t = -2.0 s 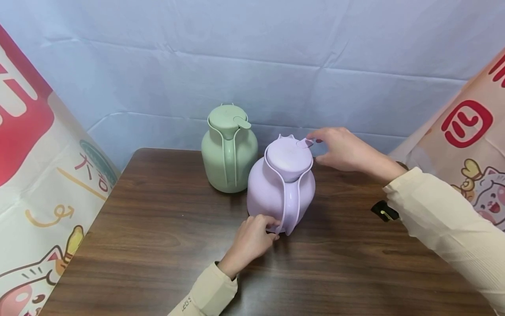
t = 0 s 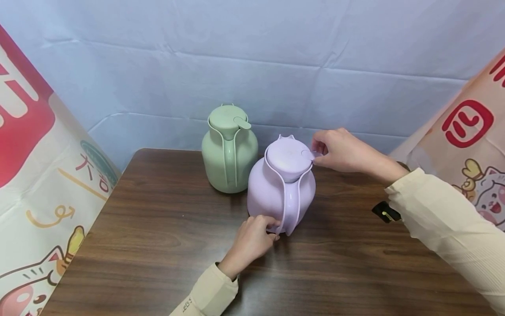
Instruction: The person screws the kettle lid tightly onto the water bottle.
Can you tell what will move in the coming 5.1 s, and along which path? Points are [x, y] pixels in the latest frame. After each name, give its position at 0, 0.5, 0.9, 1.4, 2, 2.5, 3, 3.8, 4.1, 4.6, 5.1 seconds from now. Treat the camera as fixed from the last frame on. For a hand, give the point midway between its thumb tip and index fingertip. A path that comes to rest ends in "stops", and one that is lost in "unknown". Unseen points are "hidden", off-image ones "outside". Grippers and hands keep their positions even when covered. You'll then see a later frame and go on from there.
right hand: [321, 157] [321, 157] [321, 159] [322, 161] [321, 164] [321, 166] [318, 166] [315, 167] stops

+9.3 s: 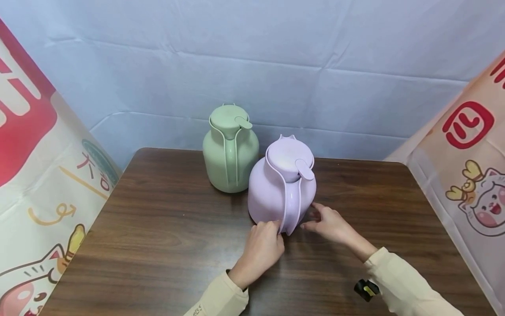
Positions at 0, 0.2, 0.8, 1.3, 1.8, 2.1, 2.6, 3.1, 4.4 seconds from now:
purple kettle: [282, 190] [282, 190] [283, 188] [283, 189] [284, 185] [285, 183] [286, 178] [287, 174] [288, 164]
purple kettle lid: [290, 155] [290, 155] [291, 154] [291, 154] [292, 152] [293, 150] [294, 144] [296, 140] [297, 131]
left hand: [282, 236] [282, 236] [279, 235] [278, 234] [279, 230] [281, 227] [286, 221] [287, 217] [290, 204]
right hand: [312, 215] [311, 214] [307, 212] [307, 211] [307, 210] [309, 206] [311, 201] [312, 196] [310, 188]

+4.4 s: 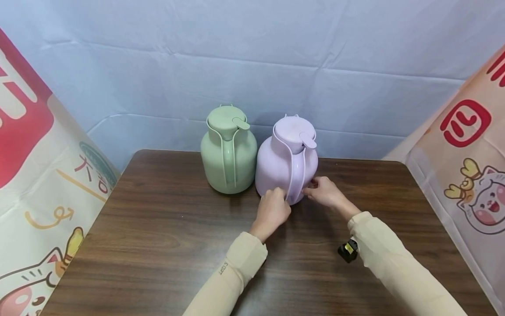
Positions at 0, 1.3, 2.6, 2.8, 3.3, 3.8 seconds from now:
purple kettle: [286, 164] [287, 158] stops
purple kettle lid: [295, 131] [295, 124] [295, 120] stops
left hand: [289, 204] [289, 195] [290, 191] [291, 191] [290, 191] [293, 186]
right hand: [309, 188] [309, 183] [308, 178] stops

